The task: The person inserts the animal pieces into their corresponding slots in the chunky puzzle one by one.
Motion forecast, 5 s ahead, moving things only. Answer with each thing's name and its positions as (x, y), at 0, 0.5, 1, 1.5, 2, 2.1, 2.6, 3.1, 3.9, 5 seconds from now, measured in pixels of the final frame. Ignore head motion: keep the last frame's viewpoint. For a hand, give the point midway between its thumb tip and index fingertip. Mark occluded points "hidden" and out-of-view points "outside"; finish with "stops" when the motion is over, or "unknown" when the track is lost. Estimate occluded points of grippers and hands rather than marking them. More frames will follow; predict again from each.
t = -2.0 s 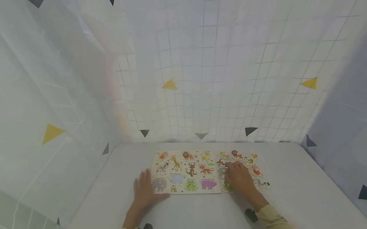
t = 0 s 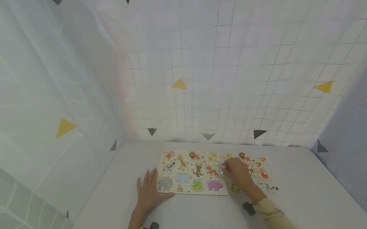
gray elephant puzzle piece: (224, 169) (216, 168) (212, 167) (209, 169) (192, 172) (189, 173) (179, 177) (169, 181) (163, 184) (162, 185)
right hand: (228, 168) (219, 168) (216, 166) (212, 167) (196, 172) (193, 173) (183, 177) (174, 179) (168, 181) (167, 182)

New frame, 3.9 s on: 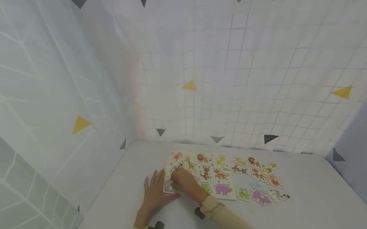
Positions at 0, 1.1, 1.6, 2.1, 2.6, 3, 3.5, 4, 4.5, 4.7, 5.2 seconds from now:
right hand: (175, 182) (174, 183) (175, 182) (175, 183) (184, 180) (194, 177) (206, 174) (219, 177) (233, 179) (237, 181) (242, 188)

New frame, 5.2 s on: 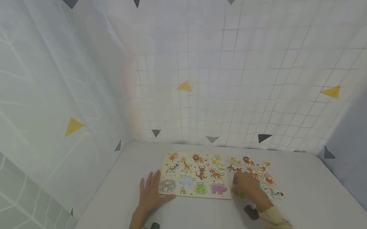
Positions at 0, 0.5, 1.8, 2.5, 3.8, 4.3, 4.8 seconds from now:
green frog puzzle piece: (238, 194) (239, 193) (232, 184) (219, 179) (202, 187) stops
right hand: (237, 187) (241, 190) (237, 184) (224, 180) (208, 188) stops

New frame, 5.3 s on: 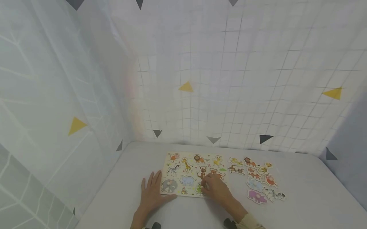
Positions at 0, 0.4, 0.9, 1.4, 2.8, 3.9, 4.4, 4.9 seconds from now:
purple hippo puzzle piece: (257, 197) (257, 197) (257, 197) hidden (254, 195) (245, 189) (236, 186) (227, 185)
right hand: (206, 189) (214, 188) (227, 185) (242, 186) (259, 197) (250, 190) (240, 186) (232, 186)

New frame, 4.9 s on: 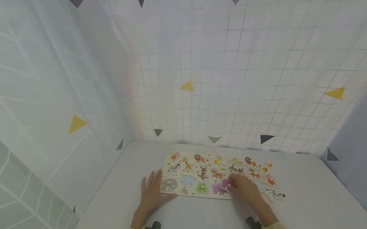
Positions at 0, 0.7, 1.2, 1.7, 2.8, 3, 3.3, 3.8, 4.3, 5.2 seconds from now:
purple hippo puzzle piece: (228, 185) (219, 187) stops
light blue rhino puzzle piece: (259, 186) (259, 186) (259, 186) (259, 186) (259, 186) (252, 183) (253, 184) (249, 183) (240, 180) (224, 176)
right hand: (232, 186) (225, 189) (224, 190) (229, 184) (260, 185) (261, 185) (261, 185) (257, 184) (247, 180) (228, 178)

